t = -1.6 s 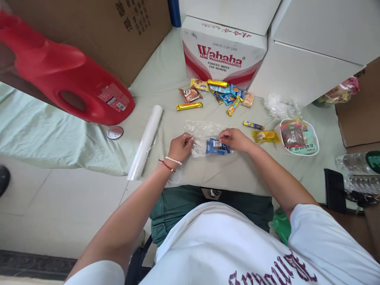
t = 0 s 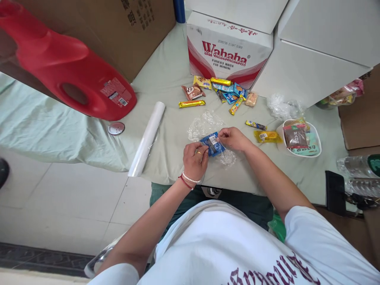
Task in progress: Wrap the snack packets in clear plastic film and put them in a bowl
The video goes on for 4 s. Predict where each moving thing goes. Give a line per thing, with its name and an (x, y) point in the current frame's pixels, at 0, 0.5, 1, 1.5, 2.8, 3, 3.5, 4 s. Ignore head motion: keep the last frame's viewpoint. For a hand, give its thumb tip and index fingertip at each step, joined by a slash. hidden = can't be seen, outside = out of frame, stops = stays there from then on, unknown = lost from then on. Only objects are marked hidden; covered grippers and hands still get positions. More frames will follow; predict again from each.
dark blue snack packet: (213, 144) (213, 143) (205, 140) (207, 139) (213, 143) (207, 140) (201, 142) (236, 152)
clear plastic film sheet: (209, 138) (210, 135) (204, 136) (198, 135) (219, 145) (208, 140) (201, 141) (237, 152)
left hand: (206, 150)/(209, 148) (213, 149)/(217, 143) (212, 148)/(213, 147) (189, 138)/(184, 132) (211, 157)/(221, 146) (211, 157)/(218, 144) (200, 145)/(195, 140) (218, 169)/(231, 160)
right hand: (215, 141)/(217, 142) (220, 129)/(224, 123) (214, 141)/(206, 136) (212, 147)/(202, 139) (227, 147)/(226, 146) (215, 138)/(212, 138) (207, 136)/(206, 137) (234, 151)/(234, 152)

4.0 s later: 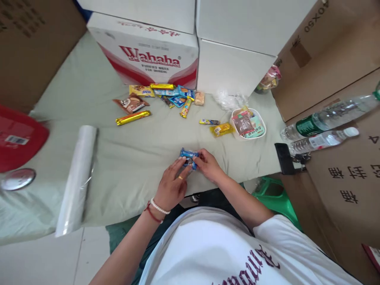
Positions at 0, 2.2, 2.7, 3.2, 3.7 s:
dark blue snack packet: (189, 158) hidden (266, 116) stops
clear plastic film sheet: (189, 158) hidden (266, 116) stops
clear plastic film sheet: (233, 101) (243, 102) (187, 127) (178, 156) (170, 152)
left hand: (182, 179)/(191, 166) (148, 181)/(146, 170) (170, 164)/(181, 167) (182, 170)/(174, 161) (143, 163)/(144, 165)
right hand: (192, 156)/(195, 155) (236, 97)/(239, 97) (199, 149)/(201, 152) (187, 153)/(192, 142) (188, 150)/(196, 148)

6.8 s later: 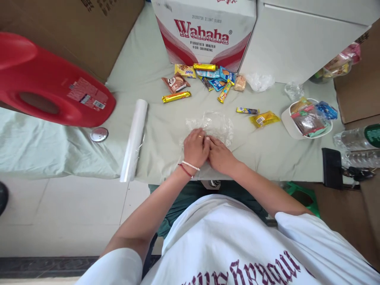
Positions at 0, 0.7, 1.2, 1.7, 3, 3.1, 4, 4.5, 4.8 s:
clear plastic film sheet: (210, 133) (190, 131) (197, 135) (201, 140) stops
light blue cracker packet: (227, 74) (227, 74) (227, 74) (227, 74) (227, 74) (227, 74) (225, 69) (219, 76) (222, 65)
clear plastic film sheet: (293, 90) (293, 90) (293, 90) (292, 86) (277, 87) stops
left hand: (206, 140)/(208, 135) (199, 137)/(194, 123) (192, 141)/(189, 127) (189, 146)/(187, 129) stops
right hand: (206, 153)/(198, 141) (213, 155)/(209, 143) (218, 146)/(214, 137) (294, 88)/(302, 86) (226, 64)/(227, 69) (222, 62)/(223, 66) (226, 64)/(228, 65) (221, 82)/(220, 72) (224, 66)/(224, 63)

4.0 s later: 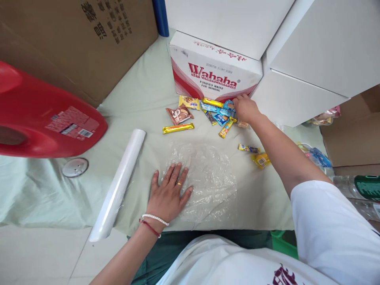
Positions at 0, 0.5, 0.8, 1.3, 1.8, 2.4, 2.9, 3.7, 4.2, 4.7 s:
clear plastic film sheet: (202, 180) (202, 180) (202, 180) (202, 180) (202, 180) (202, 180) (202, 180) (202, 180) (201, 165) (197, 166)
light blue cracker packet: (229, 105) (223, 110) (227, 103) (246, 166) (214, 164) (201, 179) (207, 169) (203, 178) stops
right hand: (231, 104)/(232, 104) (225, 117)/(224, 108) (230, 106)/(230, 102) (253, 176)/(247, 166) (222, 174)/(213, 156) (204, 176)/(193, 175) (210, 167)/(204, 166) (229, 209)/(224, 206) (227, 157)/(225, 155) (199, 150)/(198, 141)

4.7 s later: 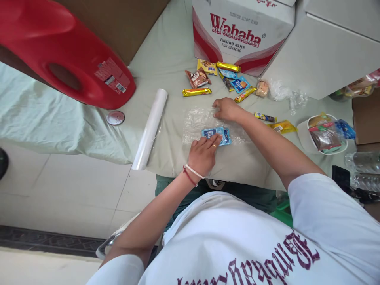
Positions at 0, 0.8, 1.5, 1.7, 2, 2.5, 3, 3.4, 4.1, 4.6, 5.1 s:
clear plastic film sheet: (211, 128) (213, 135) (225, 136) (217, 132) (210, 129) (222, 135) (296, 150) (307, 142) (332, 124) (337, 127) (343, 131)
light blue cracker packet: (217, 136) (212, 135) (217, 133) (214, 132) (209, 129) (222, 135) (296, 150) (308, 142) (332, 124) (337, 127) (343, 131)
clear plastic film sheet: (297, 101) (297, 101) (297, 101) (297, 101) (297, 101) (297, 101) (297, 101) (297, 101) (297, 101) (298, 100) (314, 95)
right hand: (213, 115)/(213, 107) (220, 144)/(207, 140) (241, 138)/(241, 134) (227, 130)/(225, 130) (216, 128)/(215, 129) (230, 131)/(224, 129) (310, 153)/(308, 146) unknown

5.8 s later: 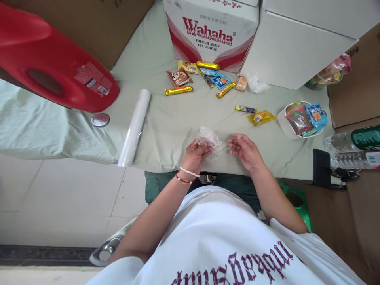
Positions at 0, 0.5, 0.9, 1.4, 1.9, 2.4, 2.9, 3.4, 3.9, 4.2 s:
clear plastic film sheet: (210, 142) (228, 146) (222, 150) (222, 143) (211, 124) (213, 137) (207, 138) (207, 134) (206, 130) (210, 131)
left hand: (211, 143)/(207, 144) (205, 145)/(208, 144) (215, 141)/(209, 142) (191, 115)/(186, 117) (214, 135)/(210, 137) (212, 135)/(202, 130) unknown
right hand: (234, 136)/(231, 137) (230, 138)/(230, 137) (228, 140)/(226, 142) (231, 137)/(230, 139) (214, 151)/(209, 149) (216, 131)/(222, 132) (218, 129)/(225, 131) (215, 132)/(219, 126) (233, 123)/(235, 124) (239, 123)/(238, 117)

